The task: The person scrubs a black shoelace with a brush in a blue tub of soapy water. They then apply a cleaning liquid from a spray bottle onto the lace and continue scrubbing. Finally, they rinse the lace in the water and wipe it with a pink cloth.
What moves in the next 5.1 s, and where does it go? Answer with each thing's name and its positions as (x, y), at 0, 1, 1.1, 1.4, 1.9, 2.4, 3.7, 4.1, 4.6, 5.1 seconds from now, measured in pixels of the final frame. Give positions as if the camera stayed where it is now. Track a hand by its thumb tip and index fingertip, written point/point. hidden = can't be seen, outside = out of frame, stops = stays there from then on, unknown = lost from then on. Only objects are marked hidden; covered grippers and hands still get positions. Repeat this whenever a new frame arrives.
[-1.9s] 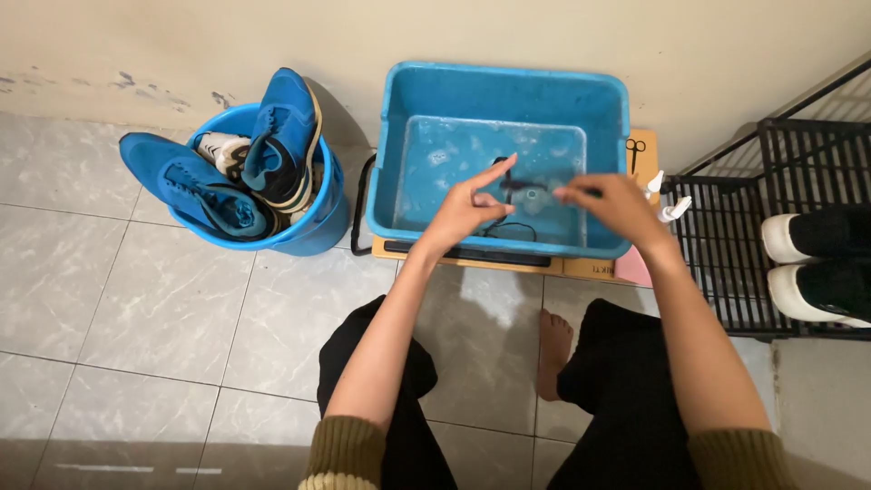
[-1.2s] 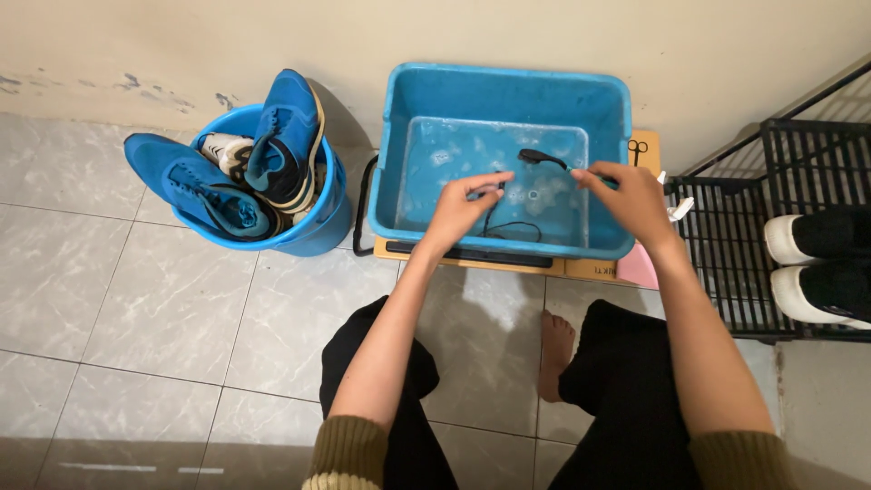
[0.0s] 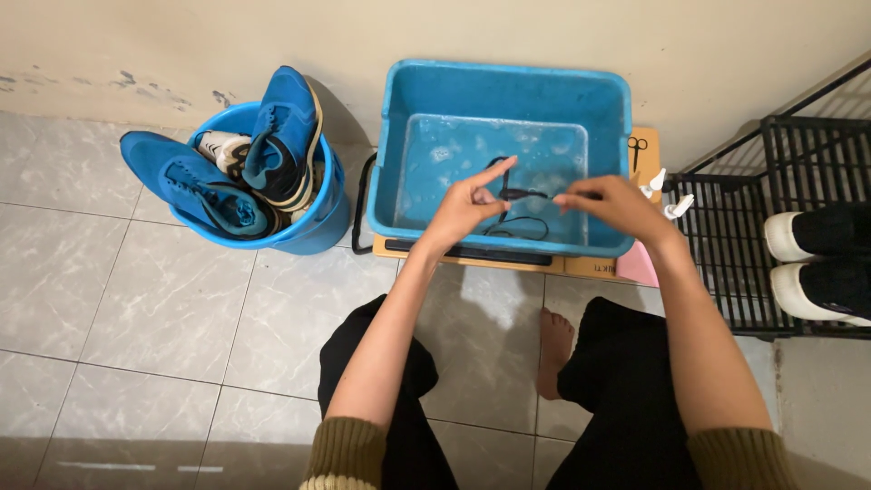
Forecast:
black and green toothbrush: (554, 196) (562, 171) (560, 176) (557, 176) (557, 190) (578, 155) (573, 160) (573, 158) (560, 180) (562, 183)
left hand: (508, 207)/(511, 160) (498, 182)/(503, 155) (502, 188)/(503, 153) (515, 202)/(514, 151) (514, 204)/(512, 155) (500, 196)/(498, 161) (514, 197)/(512, 156) (511, 189)/(514, 171) (515, 201)/(517, 156) (518, 204)/(517, 159)
right hand: (558, 202)/(562, 205) (569, 177)/(574, 181) (565, 184)/(571, 186) (564, 184)/(574, 181) (562, 196)/(570, 198) (582, 168)/(584, 173) (577, 171)/(578, 177) (577, 168)/(581, 181) (565, 188)/(574, 183) (565, 191)/(576, 188)

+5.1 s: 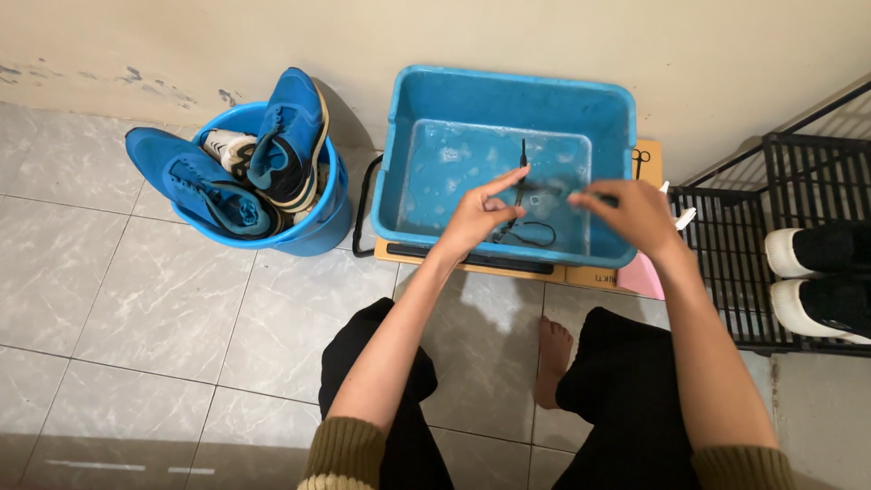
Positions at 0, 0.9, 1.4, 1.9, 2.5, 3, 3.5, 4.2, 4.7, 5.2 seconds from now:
black shoelace: (517, 211) (508, 216) (512, 219) (511, 221) (504, 222) (507, 226) (486, 221) (495, 207) (504, 198) (502, 195)
black and green toothbrush: (569, 193) (582, 182) (563, 200) (562, 197) (552, 219) (554, 198) (527, 233) (543, 213) (538, 212) (528, 212)
left hand: (525, 212)/(526, 168) (517, 200)/(522, 178) (518, 207)/(530, 173) (520, 203)/(528, 167) (512, 179)/(515, 153) (510, 192)/(505, 175) (479, 173)/(486, 159) stops
right hand: (572, 202)/(582, 199) (587, 193)/(595, 195) (572, 205)/(580, 201) (570, 205)/(579, 202) (562, 227)/(558, 220) (573, 210)/(572, 207) (534, 237)/(533, 232) (565, 217)/(556, 213) (559, 221)/(548, 213) (550, 215)/(537, 211)

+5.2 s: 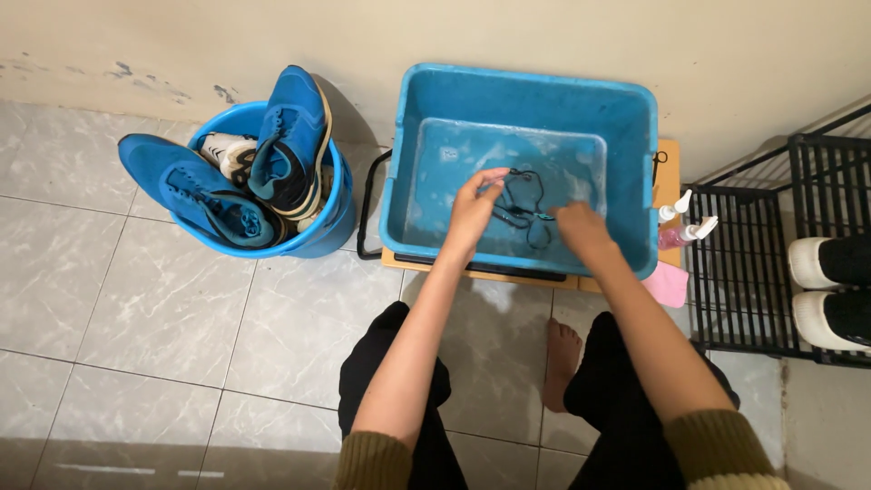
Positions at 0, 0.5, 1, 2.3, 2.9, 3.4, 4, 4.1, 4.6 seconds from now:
black shoelace: (521, 204) (523, 209) (517, 216) (504, 205) (527, 168) (523, 199) (548, 193) (540, 182) (512, 182)
black and green toothbrush: (542, 215) (549, 227) (537, 216) (532, 180) (603, 159) (592, 219) (579, 163) (551, 196) (617, 148)
left hand: (498, 185)/(506, 171) (498, 185)/(505, 170) (500, 184)/(507, 169) (475, 180)/(464, 160) (535, 188)/(519, 180) (514, 168)/(520, 183) (531, 161)/(541, 167) (511, 151)/(522, 156) (494, 145)/(493, 135)
right hand: (565, 220)/(552, 215) (572, 229)/(566, 224) (558, 220)/(544, 217) (548, 192)/(537, 180) (637, 189)/(620, 165) (630, 233)/(612, 221) (542, 223)/(564, 207) (525, 240)/(542, 225) (573, 186)/(603, 182)

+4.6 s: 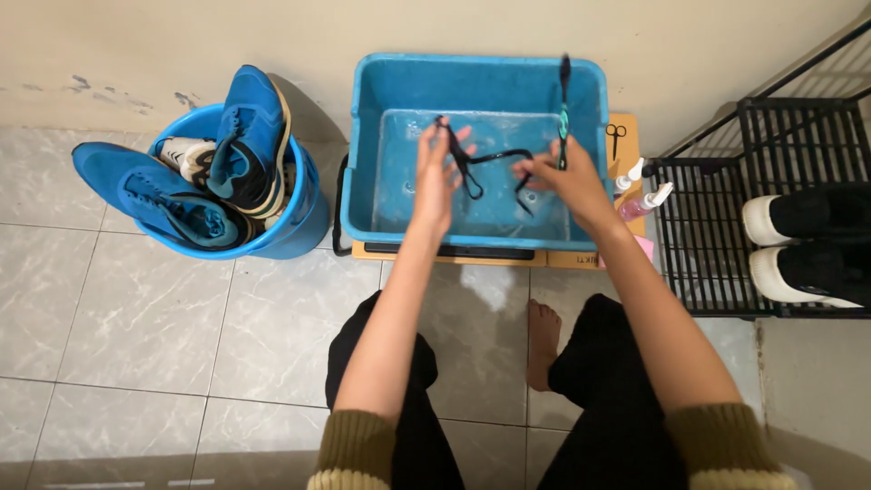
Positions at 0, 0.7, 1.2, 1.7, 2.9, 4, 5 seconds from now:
black shoelace: (467, 163) (506, 191) (483, 183) (468, 175) (499, 177) (495, 186) (490, 176)
black and green toothbrush: (563, 120) (557, 107) (551, 153) (656, 148) hidden (592, 270) (592, 270)
pink spray bottle with white nozzle: (641, 204) (641, 204) (641, 204) (641, 204) (641, 204) (607, 191) (553, 214)
left hand: (442, 128)/(443, 119) (494, 156)/(495, 158) (475, 160)/(471, 154) (459, 154)/(451, 161) (488, 160)/(494, 154) (495, 190)/(491, 148) (485, 178)/(488, 156)
right hand: (525, 162)/(555, 154) (514, 166)/(547, 152) (563, 169)/(576, 180) (673, 172)/(657, 182) (605, 236)/(618, 238) (590, 148)/(588, 150) (557, 141)/(525, 202)

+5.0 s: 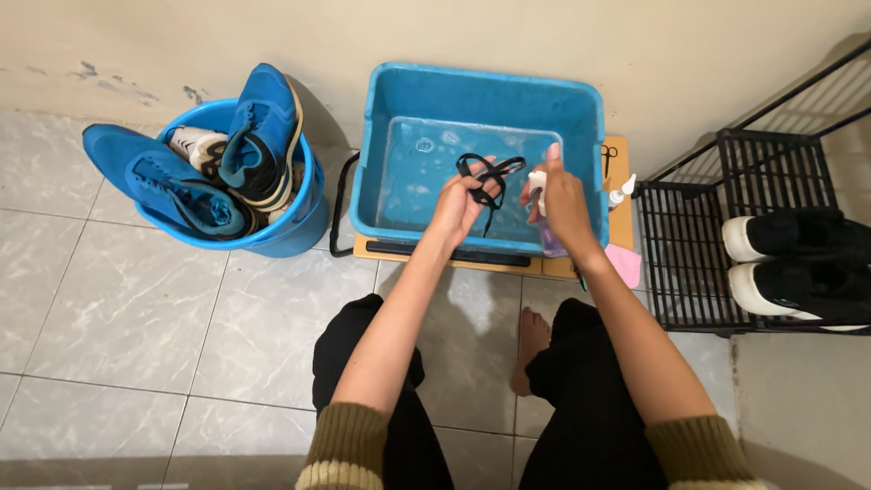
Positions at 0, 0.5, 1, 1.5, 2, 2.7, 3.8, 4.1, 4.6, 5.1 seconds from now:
black shoelace: (487, 181) (489, 187) (491, 177) (498, 171) (500, 173) (511, 188) (497, 183) (499, 191) (498, 187) (492, 182)
pink spray bottle with white nozzle: (547, 215) (531, 216) (548, 222) (557, 220) (541, 219) (548, 187) (559, 217) (545, 219) (565, 210) (567, 223)
left hand: (483, 183)/(486, 163) (487, 187)/(493, 163) (480, 168)/(487, 152) (501, 169)/(494, 146) (506, 165)/(508, 152) (511, 174)/(527, 171) (485, 167)/(487, 152) (495, 166)/(504, 159) (484, 155)/(499, 153) (472, 147)/(491, 151)
right hand: (555, 147)/(521, 204) (527, 149)/(505, 211) (547, 154)/(521, 211) (542, 156)/(532, 175) (503, 187)/(514, 191) (533, 132)/(529, 129) (523, 187)/(526, 175) (510, 197)/(508, 186) (550, 166)/(548, 167) (546, 156)/(540, 204)

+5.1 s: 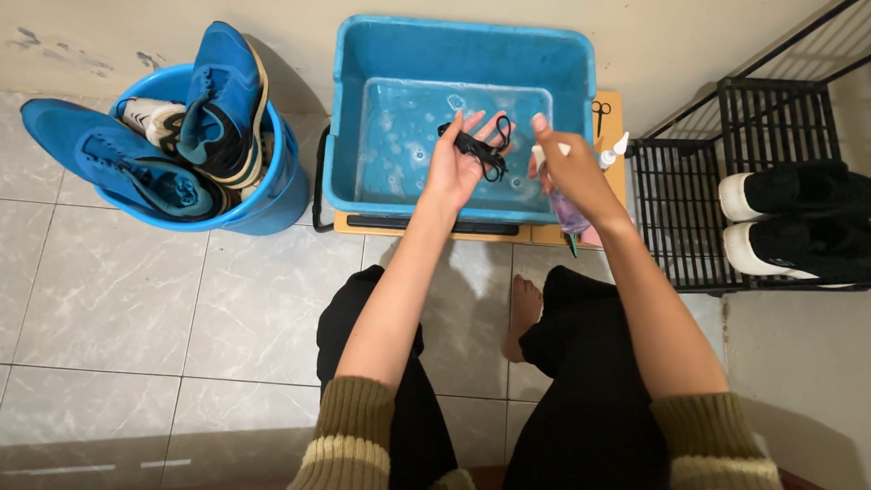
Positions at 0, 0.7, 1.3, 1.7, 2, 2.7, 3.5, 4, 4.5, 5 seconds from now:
black shoelace: (480, 148) (465, 160) (467, 161) (467, 160) (467, 161) (468, 156) (468, 156) (473, 158) stops
black and green toothbrush: (572, 244) (572, 244) (572, 244) (572, 244) (572, 244) (593, 235) (653, 106) (652, 99) (555, 111) (541, 116)
pink spray bottle with white nozzle: (562, 193) (633, 190) (622, 190) stops
purple spray bottle with white nozzle: (611, 155) (611, 155) (611, 155) (611, 155) (611, 155) (611, 155) (626, 154) (618, 157) (629, 150) (629, 150)
left hand: (456, 110)/(478, 113) (444, 133)/(456, 135) (454, 136)/(459, 133) (459, 147)/(458, 132) (458, 146)/(457, 133) (465, 142)/(461, 133) (465, 142)/(465, 131) (467, 144)/(469, 132) (465, 142)/(471, 130) (465, 137)/(473, 130)
right hand: (538, 117)/(532, 171) (634, 171)/(654, 171) (609, 179)/(638, 171) (599, 190)/(622, 175) (599, 207)/(640, 201) (575, 233)/(582, 236) (606, 159)/(626, 152) (617, 153)/(637, 145) (511, 180)/(543, 171) (500, 175)/(530, 171)

